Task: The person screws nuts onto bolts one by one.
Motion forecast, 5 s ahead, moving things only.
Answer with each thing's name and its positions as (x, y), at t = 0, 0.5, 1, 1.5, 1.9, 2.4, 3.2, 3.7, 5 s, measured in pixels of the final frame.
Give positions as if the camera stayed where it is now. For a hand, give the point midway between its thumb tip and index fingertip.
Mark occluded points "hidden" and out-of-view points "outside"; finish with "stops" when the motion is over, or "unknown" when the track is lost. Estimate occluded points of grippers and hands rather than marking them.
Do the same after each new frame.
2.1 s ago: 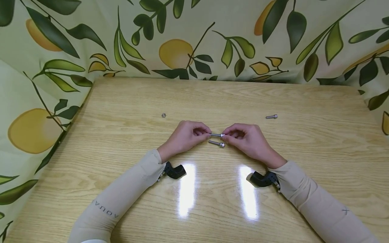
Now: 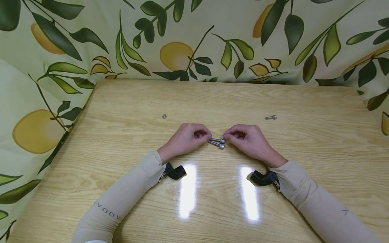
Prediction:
silver socket-head bolt: (272, 117) (272, 117) (272, 117) (272, 117) (272, 117) (270, 117) (268, 115) (265, 108) (240, 105)
left hand: (212, 137) (193, 121) (171, 113) (165, 114) (168, 117) (168, 116) (172, 108) (182, 99) (206, 106)
right hand: (227, 136) (238, 124) (256, 106) (270, 96) (274, 102) (275, 112) (274, 114) (271, 106) (245, 105)

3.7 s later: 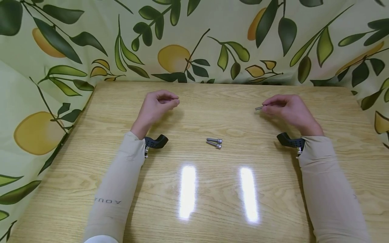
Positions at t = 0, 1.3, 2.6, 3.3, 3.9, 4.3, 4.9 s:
silver socket-head bolt: (260, 108) (235, 106) (219, 115) (219, 116) stops
left hand: (179, 100) (203, 107) (215, 116) stops
right hand: (266, 106) (241, 105) (225, 114) (225, 117) stops

